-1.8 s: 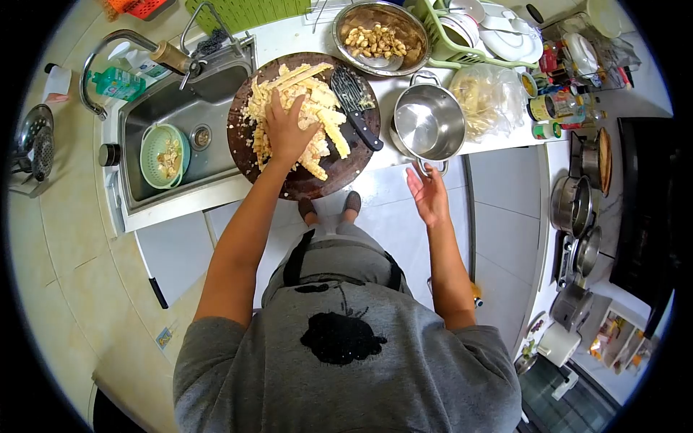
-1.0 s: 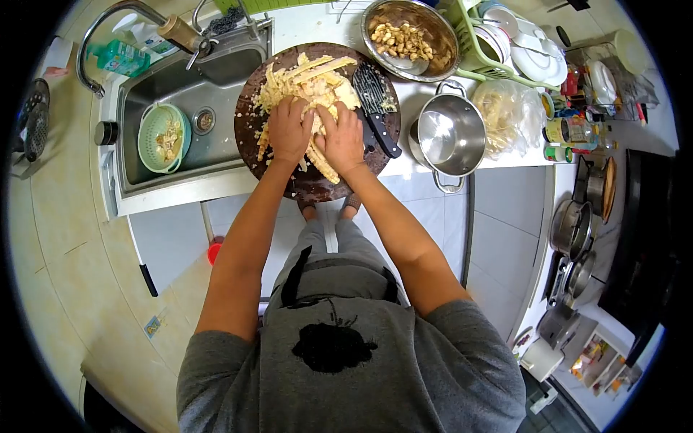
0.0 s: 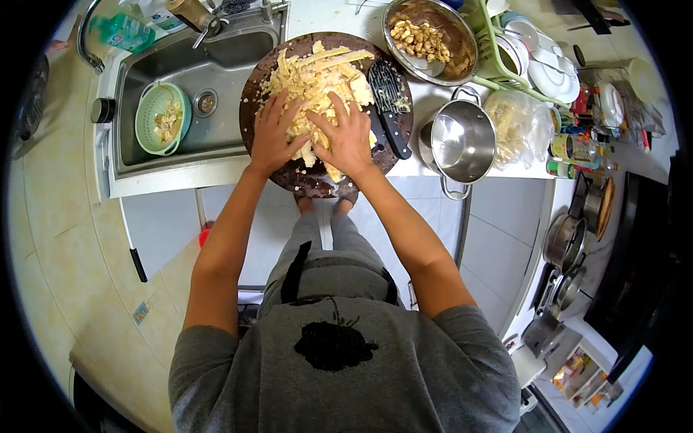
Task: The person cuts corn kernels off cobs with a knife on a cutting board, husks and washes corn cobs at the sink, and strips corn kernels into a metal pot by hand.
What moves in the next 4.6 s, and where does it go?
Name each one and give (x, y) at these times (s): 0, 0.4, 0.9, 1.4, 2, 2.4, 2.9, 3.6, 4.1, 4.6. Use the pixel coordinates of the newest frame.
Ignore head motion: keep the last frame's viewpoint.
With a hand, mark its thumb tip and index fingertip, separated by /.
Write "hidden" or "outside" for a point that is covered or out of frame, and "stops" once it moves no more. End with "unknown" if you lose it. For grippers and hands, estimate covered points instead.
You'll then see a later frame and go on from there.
bunch of cut corn kernels: (311, 121) (315, 121) (310, 120) (316, 122) (314, 120) (322, 124) (317, 130) (453, 127) (455, 145) (451, 138)
left hand: (308, 135)/(300, 101) (308, 112)/(302, 105) (295, 117)/(291, 98) (308, 133)/(311, 103) (293, 128)/(293, 102) (316, 112)/(309, 94) (307, 109)/(309, 102) (469, 127)/(467, 117) (477, 116)/(473, 117) (322, 74)/(315, 58)
right hand: (320, 144)/(311, 116) (319, 125)/(315, 108) (328, 134)/(320, 103) (326, 135)/(317, 106) (333, 133)/(328, 106) (334, 113)/(336, 97) (323, 109)/(319, 103) (477, 129)/(473, 121) (479, 134)/(473, 131) (358, 86)/(357, 70)

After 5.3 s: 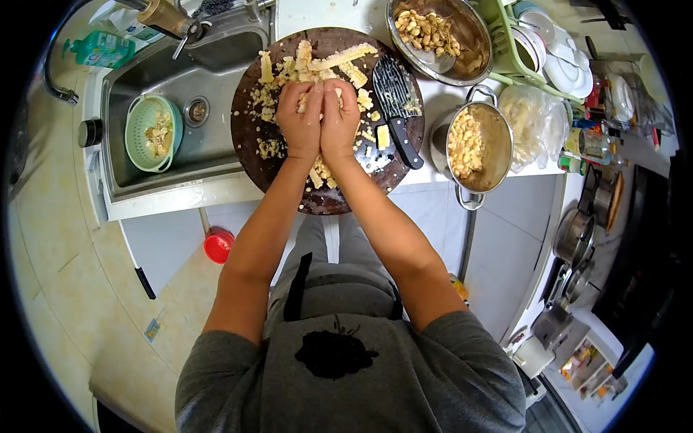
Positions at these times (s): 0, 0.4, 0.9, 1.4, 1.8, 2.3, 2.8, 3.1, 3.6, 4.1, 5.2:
bunch of cut corn kernels: (317, 100) (318, 104) (396, 102) (481, 138) (468, 144) (465, 137) (457, 142) (468, 140) (470, 143) (462, 138) (463, 151)
bunch of cut corn kernels: (319, 169) (319, 169) (319, 169) (319, 169) (319, 169) (319, 169) (319, 169) (319, 169) (319, 169) (319, 169) (327, 129)
left hand: (317, 89)/(314, 89) (316, 91)/(315, 92) (420, 94)/(418, 97) (505, 133)/(492, 137) (480, 129)/(478, 130) (492, 122)/(476, 114) (493, 122)/(484, 124) (484, 126)/(483, 121) (498, 125)/(493, 124) (398, 113)/(397, 100) (312, 115)/(329, 105)
right hand: (329, 87)/(324, 87) (332, 88)/(323, 91) (440, 95)/(428, 93) (504, 141)/(490, 137) (488, 144)/(482, 134) (445, 154)/(459, 120) (463, 148)/(461, 137) (449, 130)/(449, 123) (459, 162)/(456, 146) (468, 163)/(459, 139) (340, 117)/(339, 99)

